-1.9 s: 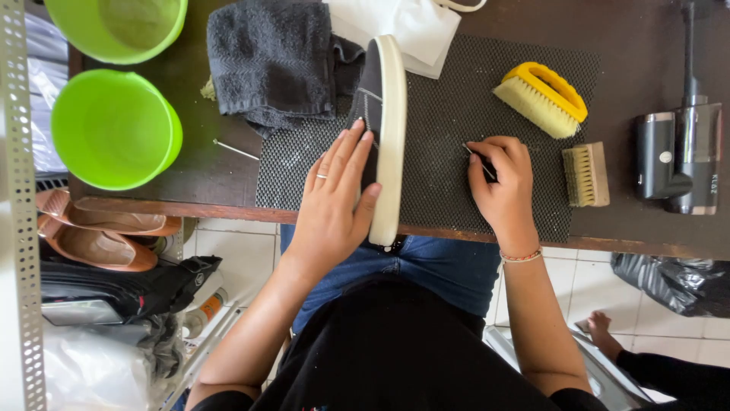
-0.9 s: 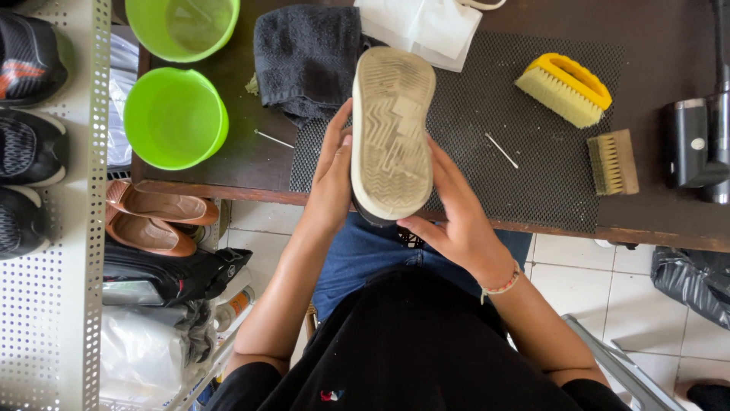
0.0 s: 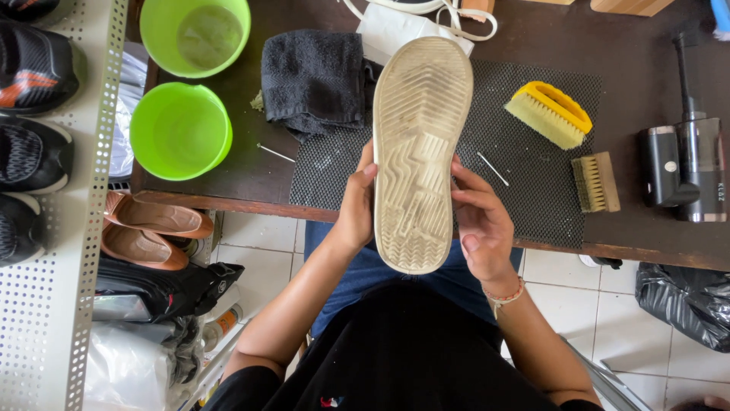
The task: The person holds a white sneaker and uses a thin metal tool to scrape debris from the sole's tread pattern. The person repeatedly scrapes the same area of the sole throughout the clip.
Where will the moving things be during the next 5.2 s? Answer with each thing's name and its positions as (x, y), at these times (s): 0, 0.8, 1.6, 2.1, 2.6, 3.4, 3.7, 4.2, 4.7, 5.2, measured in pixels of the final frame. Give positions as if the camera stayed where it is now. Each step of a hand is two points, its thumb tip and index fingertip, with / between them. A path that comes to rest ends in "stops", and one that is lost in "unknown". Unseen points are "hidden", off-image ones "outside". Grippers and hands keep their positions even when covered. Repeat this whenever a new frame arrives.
black sneaker with white rim and tan sole: (419, 154) (437, 185) (404, 145) (406, 154) (432, 177) (418, 171) (401, 156) (397, 137) stops
thin white swab stick: (493, 169) (493, 169) (498, 165) (423, 33) (239, 31) (226, 5) (444, 83) (429, 153) (425, 148) (419, 148)
left hand: (372, 165)/(397, 137) (421, 105)/(448, 122) (402, 55)/(462, 86) (412, 62)/(436, 78) (431, 84)/(456, 94) (416, 73)/(447, 94) (405, 66)/(428, 92) (401, 60)/(425, 87) (402, 59)/(415, 87) (404, 60)/(419, 85)
right hand: (468, 237)/(456, 197) (468, 224)/(473, 177) (502, 160)/(503, 160) (415, 25)/(409, 18) (230, 20)/(233, 22) outside (421, 68)/(418, 68) (429, 134)/(423, 133) (419, 130)/(425, 132) (406, 125)/(423, 132)

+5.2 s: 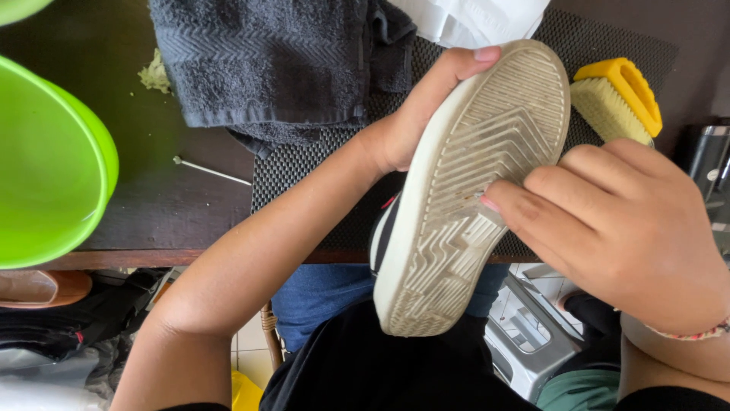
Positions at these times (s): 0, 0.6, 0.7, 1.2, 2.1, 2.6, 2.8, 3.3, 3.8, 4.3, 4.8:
black sneaker with white rim and tan sole: (464, 188) (474, 185) (478, 184) (480, 180) (478, 180) (481, 182) stops
thin white swab stick: (484, 198) (491, 193) (495, 193) (496, 196) (505, 186) (508, 187) (495, 202) (507, 196) (512, 190) (500, 196) (502, 197)
left hand: (496, 49)/(511, 101) (492, 51)/(522, 109) (491, 50)/(527, 104) (471, 60)/(522, 88) (465, 60)/(519, 85) (465, 64)/(517, 88) (462, 63)/(516, 92) stops
right hand: (487, 186)/(519, 205) (496, 189)/(506, 191) (508, 185)/(509, 192) (508, 190)/(508, 201) (511, 185)/(513, 202) (515, 184)/(519, 199) (499, 198)/(511, 209) (511, 195)/(521, 211) (515, 187)/(523, 207) (507, 195)/(515, 205) (511, 194)/(517, 208)

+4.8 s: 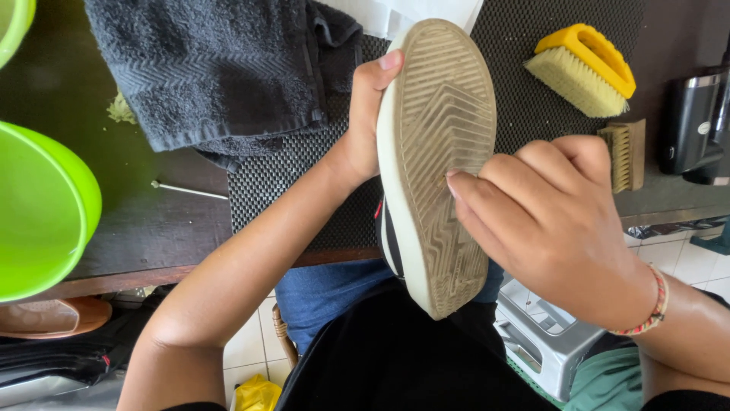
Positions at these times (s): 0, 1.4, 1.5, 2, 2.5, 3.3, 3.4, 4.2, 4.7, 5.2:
thin white swab stick: (451, 177) (454, 169) (445, 185) (479, 196) (457, 182) (443, 180) (450, 174) (436, 178) (444, 173) (446, 173)
left hand: (395, 51)/(455, 74) (393, 49)/(452, 77) (392, 51)/(455, 76) (388, 61)/(445, 63) (393, 59)/(454, 74) (391, 54)/(455, 77) (391, 53)/(458, 76) (389, 52)/(455, 75) (390, 51)/(460, 78) (392, 50)/(462, 72)
right hand: (458, 173)/(466, 185) (454, 176)/(463, 186) (451, 183)/(461, 190) (486, 194)/(487, 198) (467, 178)/(466, 180) (453, 174)/(451, 175) (454, 171)/(459, 173) (453, 173)/(445, 175) (462, 159)/(453, 171) (463, 157)/(450, 174)

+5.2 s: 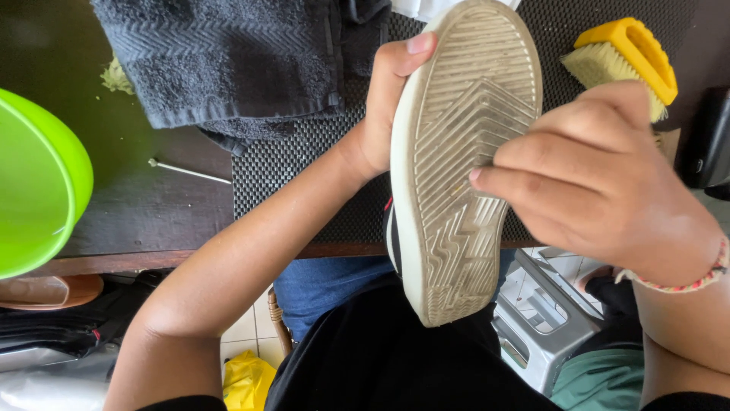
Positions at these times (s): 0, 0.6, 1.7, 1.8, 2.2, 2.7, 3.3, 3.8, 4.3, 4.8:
black sneaker with white rim and tan sole: (460, 162) (463, 169) (461, 166) (462, 168) (462, 169) (459, 170) (462, 169) (457, 172) stops
thin white swab stick: (473, 180) (482, 183) (472, 176) (485, 170) (486, 169) (479, 174) (483, 169) (469, 177) (492, 191) (488, 178)
left hand: (426, 37)/(503, 68) (428, 38)/(497, 65) (424, 38)/(497, 75) (425, 37)/(503, 73) (426, 40)/(502, 81) (424, 37)/(494, 76) (424, 37)/(497, 76) (421, 38)/(479, 82) (431, 33)/(490, 66) (432, 33)/(501, 69)
right hand: (495, 164)/(477, 182) (509, 160)/(500, 177) (471, 176)/(508, 196) (478, 172)/(519, 187) (478, 173)/(521, 192) (472, 179)/(516, 199) (493, 162)/(506, 190) (474, 177)/(503, 198) (503, 192)/(507, 185) (504, 179)/(500, 168)

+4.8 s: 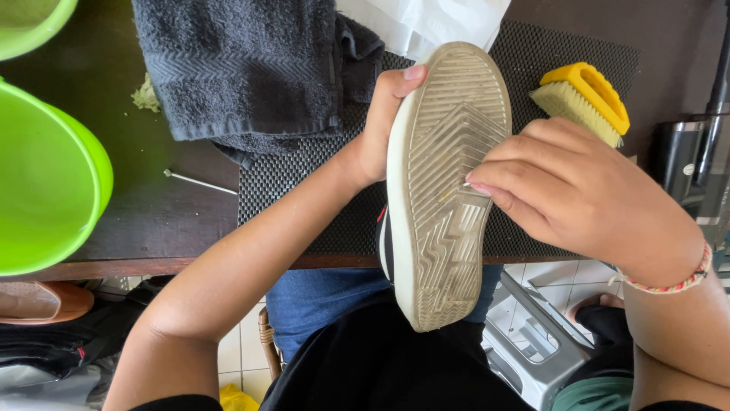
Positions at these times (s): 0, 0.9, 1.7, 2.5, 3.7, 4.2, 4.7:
right hand: (481, 185)/(477, 175) (478, 178)/(479, 180) (480, 176)/(477, 177) (466, 185)/(462, 187) (478, 170)/(477, 182) (477, 175)/(471, 190) (478, 172)/(481, 187)

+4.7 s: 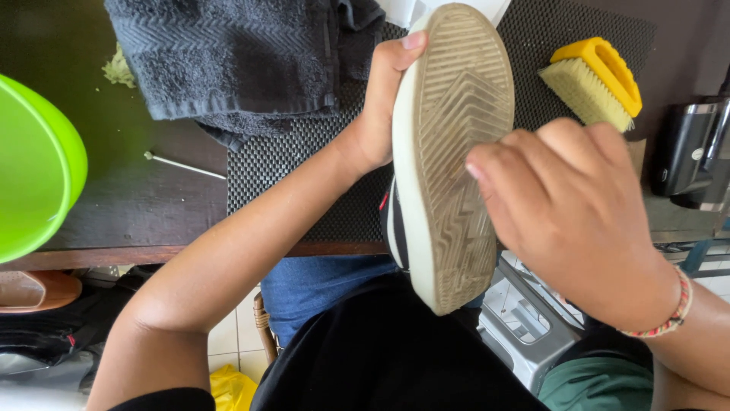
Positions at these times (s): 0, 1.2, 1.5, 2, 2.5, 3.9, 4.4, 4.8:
thin white swab stick: hidden (464, 184) (461, 183) (469, 172) (472, 175) (485, 196) (479, 203) (474, 211)
left hand: (419, 34)/(476, 65) (417, 46)/(479, 65) (419, 50)/(484, 63) (420, 44)/(485, 61) stops
right hand: (488, 157)/(491, 173) (475, 190)/(479, 191) (472, 193)/(476, 191) (472, 190)/(475, 187) (478, 182)/(486, 185) (479, 196)/(476, 192) (475, 202)/(470, 201) (470, 208)/(468, 205)

